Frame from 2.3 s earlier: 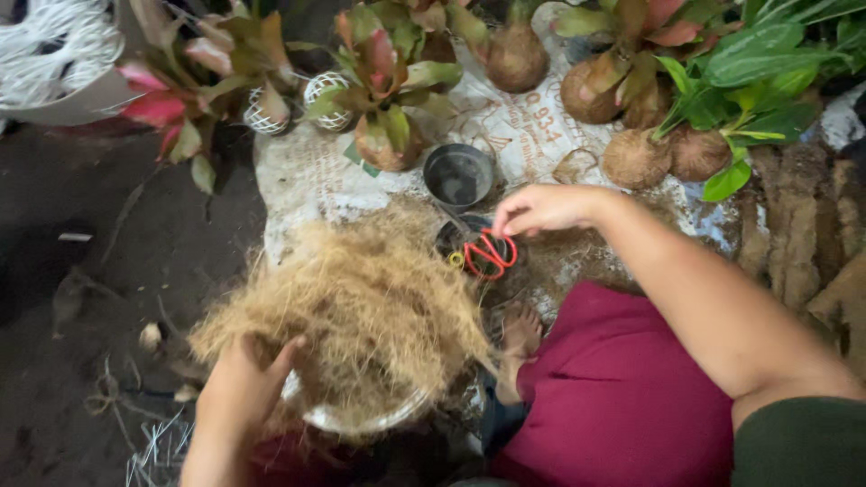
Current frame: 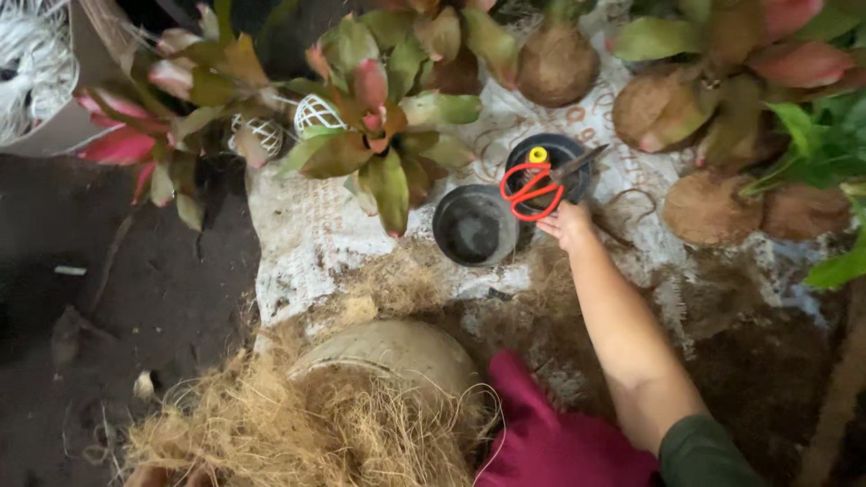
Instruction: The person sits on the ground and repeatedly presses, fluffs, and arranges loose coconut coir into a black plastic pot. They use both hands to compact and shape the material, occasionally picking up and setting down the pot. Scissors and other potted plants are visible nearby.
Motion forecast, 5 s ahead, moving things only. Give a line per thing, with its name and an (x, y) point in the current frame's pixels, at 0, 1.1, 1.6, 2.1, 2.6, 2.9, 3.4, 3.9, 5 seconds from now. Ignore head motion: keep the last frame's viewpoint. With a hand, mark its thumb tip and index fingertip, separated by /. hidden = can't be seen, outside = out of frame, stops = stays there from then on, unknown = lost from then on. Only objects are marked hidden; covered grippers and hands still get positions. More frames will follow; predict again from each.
bundle of coconut coir: hidden (358, 454) (363, 449) (327, 451) (325, 467) stops
white bucket: (390, 372) (390, 372) (390, 372) (390, 372) (410, 417) (413, 416) (412, 426) (423, 431) (430, 430)
red-handled scissors: (541, 185) (524, 197) stops
small tuft of coir scraps: (399, 277) (374, 300) (406, 308) (544, 273) (566, 315) (566, 315) (566, 315) (566, 315) hidden
right hand: (556, 194)/(545, 194) (419, 323)/(383, 337) (444, 309)/(437, 308) (574, 288)/(554, 256) (473, 361)/(463, 341) (435, 407)/(417, 396) (438, 389)/(421, 370) (486, 360)/(471, 339) (498, 345)/(488, 321)

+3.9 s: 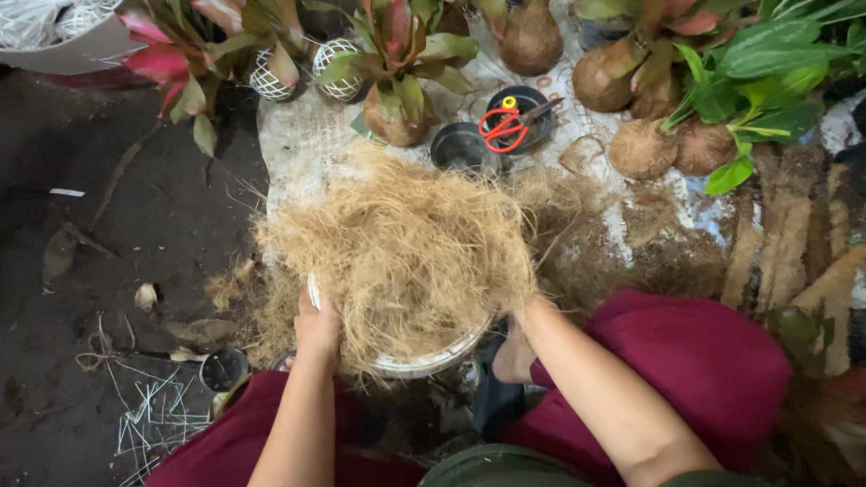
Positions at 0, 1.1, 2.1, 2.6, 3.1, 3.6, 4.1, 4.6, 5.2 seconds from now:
bundle of coconut coir: (399, 254) (399, 254) (395, 247) (400, 242) (403, 243) (397, 246) (392, 238) stops
white bucket: (413, 338) (426, 317) (428, 329) stops
left hand: (326, 284)/(308, 288) (330, 261)/(327, 258) (405, 257)/(364, 223) (408, 284)/(366, 237) (405, 301)/(365, 236) (400, 296)/(358, 230) (405, 255)/(386, 215) (413, 281)/(371, 227) (403, 290)/(366, 221)
right hand: (481, 240)/(468, 231) (489, 235)/(480, 223) (456, 260)/(432, 220) (454, 215)/(452, 178) (462, 198)/(437, 178) (432, 192)/(446, 175) (427, 250)/(425, 205) (423, 213)/(419, 194) (407, 262)/(389, 203)

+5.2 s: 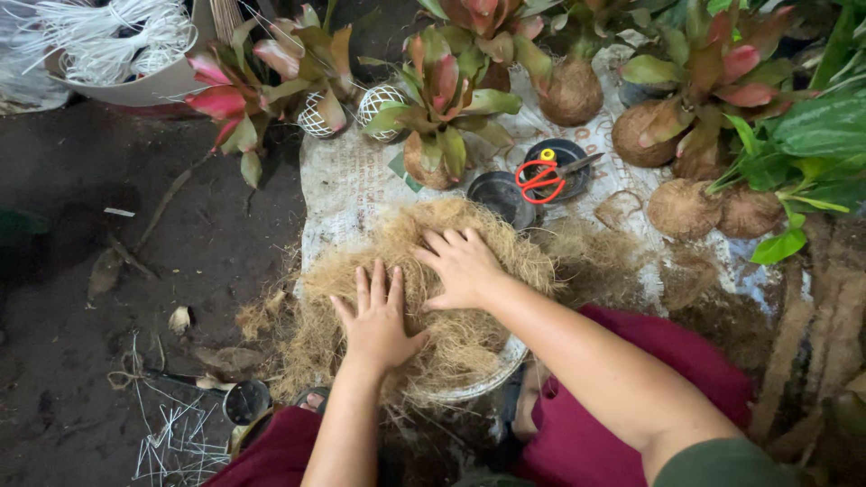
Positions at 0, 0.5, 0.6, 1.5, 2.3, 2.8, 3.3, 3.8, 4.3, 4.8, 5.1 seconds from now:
bundle of coconut coir: (422, 295) (431, 288) (430, 286) (434, 294) (435, 292) (433, 292) (435, 310) (441, 309) (433, 317) stops
left hand: (426, 339)/(395, 266) (405, 312)/(382, 295) (413, 321)/(390, 284) (411, 341)/(395, 305) (395, 341)/(392, 311) (393, 342)/(394, 325) (402, 318)/(365, 300) (421, 338)/(392, 265) (412, 328)/(377, 263) (415, 309)/(400, 270) (395, 288)/(374, 267)
right hand: (432, 309)/(418, 248) (431, 348)/(432, 329) (440, 376)/(425, 339) (477, 385)/(461, 343) (490, 352)/(483, 338) (463, 371)/(437, 317) (453, 324)/(445, 296) (420, 304)/(393, 242) (426, 233)/(430, 213) (440, 234)/(425, 221) (448, 233)/(450, 213)

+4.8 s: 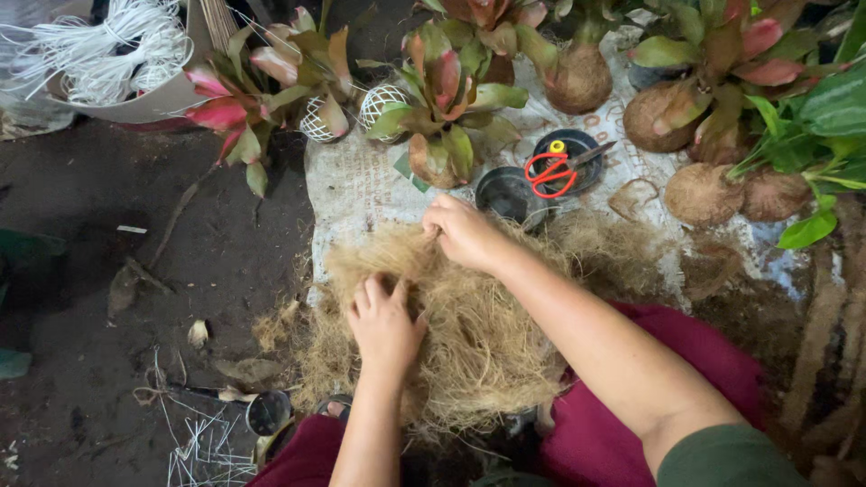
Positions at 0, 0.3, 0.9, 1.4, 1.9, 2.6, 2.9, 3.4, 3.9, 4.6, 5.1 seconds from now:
bundle of coconut coir: (444, 325) (440, 322) (443, 315) (443, 317) (448, 315) (445, 312) (445, 314) (452, 307) stops
left hand: (422, 317)/(405, 277) (401, 297)/(378, 276) (451, 335)/(406, 271) (449, 333)/(401, 270) (452, 340)/(407, 269) (446, 325)/(399, 266) (368, 292)/(367, 287) (423, 328)/(383, 276) (432, 331)/(382, 264) (403, 303)/(377, 262) (397, 292)/(355, 266)
right hand: (445, 238)/(428, 226) (452, 237)/(453, 217) (448, 314)/(427, 239) (447, 277)/(451, 231) (435, 245)/(420, 225) (441, 314)/(412, 247) (435, 285)/(422, 249) (429, 282)/(430, 235) (426, 265)/(428, 258) (423, 278)/(429, 269) (408, 282)/(406, 211)

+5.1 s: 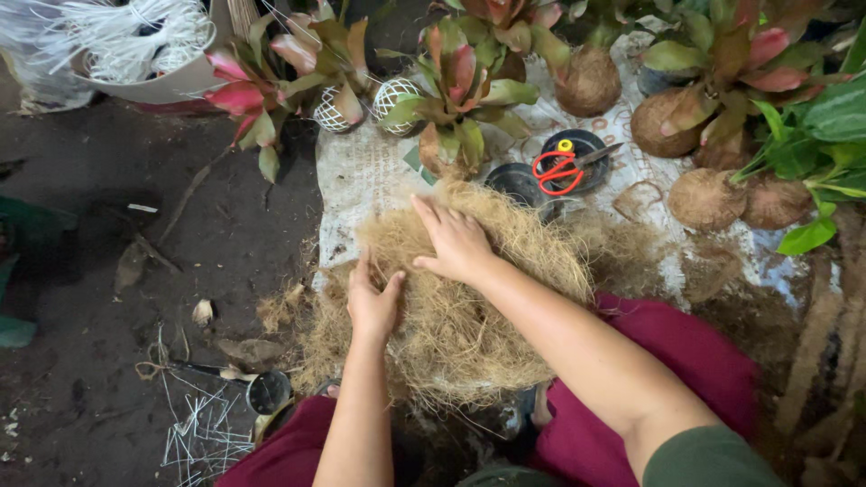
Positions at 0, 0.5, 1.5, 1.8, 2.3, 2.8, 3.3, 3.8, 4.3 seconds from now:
left hand: (405, 272)/(365, 246) (394, 264)/(381, 247) (413, 267)/(399, 239) (448, 292)/(409, 250) (448, 299)/(428, 259) (440, 286)/(412, 253) (478, 363)/(432, 285) (419, 313)/(392, 284) (472, 404)/(470, 363)
right hand: (416, 263)/(418, 194) (410, 261)/(416, 234) (477, 228)/(476, 214) (459, 241)/(451, 234) (453, 283)/(438, 239) (459, 279)/(460, 249) (513, 377)/(502, 296) (519, 351)/(513, 304) (518, 375)/(519, 335)

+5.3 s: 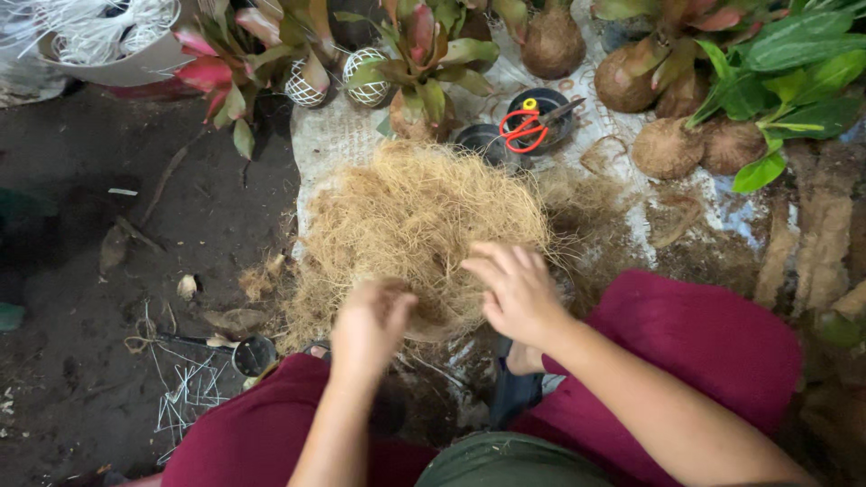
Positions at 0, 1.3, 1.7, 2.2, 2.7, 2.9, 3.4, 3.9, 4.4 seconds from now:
left hand: (409, 304)/(395, 293) (367, 265)/(370, 267) (367, 273)/(361, 267) (363, 279)/(354, 285) (358, 282)/(360, 286) (369, 280)/(360, 292) (328, 271)/(295, 267) (466, 322)/(469, 290) (464, 321)/(466, 287)
right hand: (489, 296)/(465, 266) (420, 300)/(408, 273) (404, 316)/(396, 264) (400, 318)/(396, 250) (405, 338)/(389, 287) (406, 333)/(392, 279) (486, 257)/(488, 249) (502, 265)/(508, 263) (516, 248)/(510, 231)

